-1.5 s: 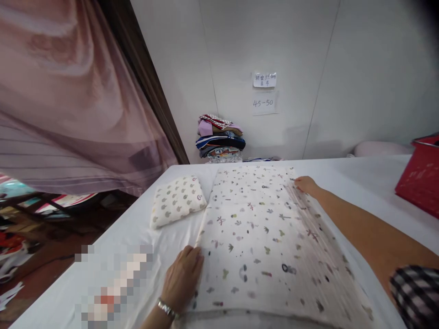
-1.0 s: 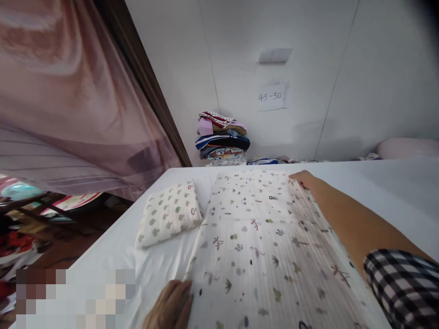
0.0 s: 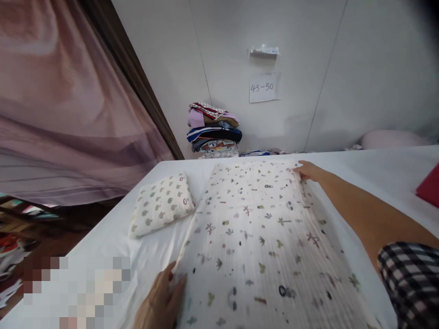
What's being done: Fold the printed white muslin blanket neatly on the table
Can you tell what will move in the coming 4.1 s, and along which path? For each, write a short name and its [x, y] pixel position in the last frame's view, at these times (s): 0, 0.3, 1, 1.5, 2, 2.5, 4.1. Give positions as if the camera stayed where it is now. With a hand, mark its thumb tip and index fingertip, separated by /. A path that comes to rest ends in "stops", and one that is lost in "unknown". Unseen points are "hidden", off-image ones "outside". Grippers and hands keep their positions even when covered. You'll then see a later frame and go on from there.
printed white muslin blanket: [261, 227] [258, 231] [260, 233] [265, 234] [261, 242] [260, 242] [244, 261]
left hand: [180, 279]/[177, 266] [176, 288]/[171, 276] [179, 296]/[173, 284] [181, 303]/[175, 282] [181, 306]/[176, 279] [176, 303]/[173, 277] outside/[333, 316]
right hand: [292, 171]/[298, 163] [294, 185]/[300, 173] [314, 197]/[321, 183] [332, 241]/[336, 212] [363, 304]/[355, 257] outside/[369, 284] outside/[347, 262]

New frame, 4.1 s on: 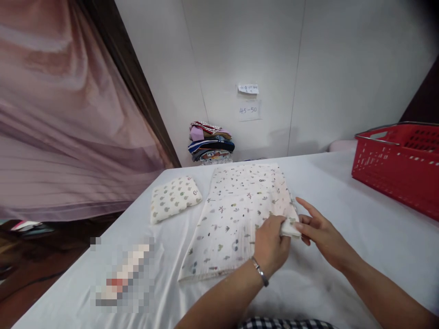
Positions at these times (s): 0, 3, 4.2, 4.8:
printed white muslin blanket: [241, 208] [267, 148] [266, 203] [269, 207]
left hand: [285, 233]/[288, 223] [198, 156]/[199, 154] [200, 240]/[206, 233] [240, 245]/[249, 239]

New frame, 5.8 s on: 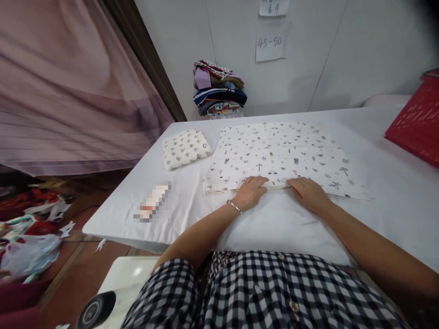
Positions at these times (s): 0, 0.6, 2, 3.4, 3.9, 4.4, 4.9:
printed white muslin blanket: [279, 156] [278, 154] [284, 159] [268, 160] [276, 159] [281, 160] [268, 159]
left hand: [262, 190]/[264, 193] [270, 189]/[270, 191] [258, 195]/[262, 194] [199, 190]/[197, 194] [205, 191]/[204, 190] [201, 189]/[201, 179] [253, 193]/[260, 189]
right hand: [294, 187]/[287, 184] [291, 192]/[284, 185] [290, 193]/[283, 189] [261, 195]/[255, 194] [257, 194]/[250, 193] [254, 194]/[248, 194] [288, 195]/[281, 189]

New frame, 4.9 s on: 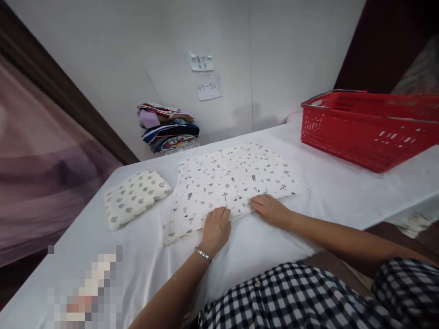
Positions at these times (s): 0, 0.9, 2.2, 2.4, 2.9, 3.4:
printed white muslin blanket: [230, 183] [226, 184] [229, 186] [229, 186] [232, 183] [239, 186]
left hand: [225, 221]/[231, 214] [244, 208]/[251, 207] [282, 211]/[282, 211] [282, 211]/[282, 211] [260, 201]/[255, 194] [215, 198]/[210, 190]
right hand: [256, 210]/[249, 206] [309, 188]/[306, 181] [309, 192]/[302, 181] [288, 191]/[282, 184] [282, 187]/[276, 178] [282, 183]/[276, 180]

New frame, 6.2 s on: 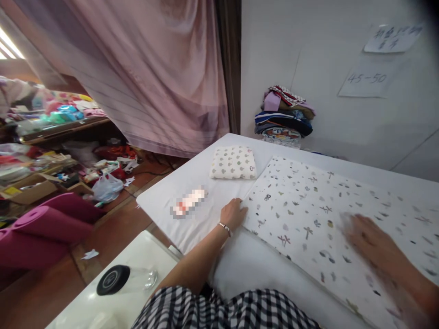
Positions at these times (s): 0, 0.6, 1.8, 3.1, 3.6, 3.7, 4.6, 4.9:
printed white muslin blanket: [333, 224] [319, 214] [312, 216] [301, 217] [298, 212] stops
left hand: [245, 208]/[242, 203] [248, 208]/[248, 210] [241, 208]/[241, 207] [240, 213]/[245, 208] [239, 212]/[245, 209] [240, 212]/[245, 209] [243, 214]/[253, 209] [243, 214]/[252, 209]
right hand: [351, 232]/[349, 215] [263, 189]/[256, 187] [255, 186]/[253, 188] [271, 171]/[265, 173] [271, 169]/[265, 170] [273, 167]/[265, 166] [272, 162]/[275, 157] [271, 161]/[270, 159]

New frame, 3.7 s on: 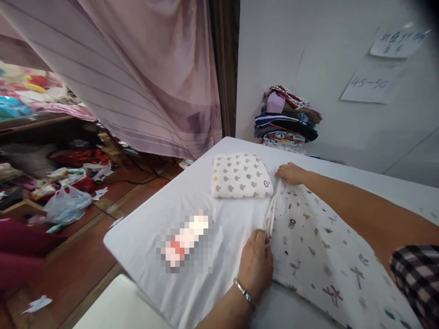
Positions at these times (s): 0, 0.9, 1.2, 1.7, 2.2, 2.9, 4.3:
left hand: [264, 250]/[271, 246] [270, 254]/[283, 245] [270, 254]/[281, 246] [268, 253]/[280, 245] [268, 254]/[280, 246] [266, 252]/[275, 244] [265, 252]/[275, 243]
right hand: [287, 180]/[276, 178] [283, 172]/[285, 166] [283, 171]/[280, 169] [288, 177]/[282, 176] [292, 178]/[285, 177] [283, 175]/[280, 176] [287, 177]/[281, 178]

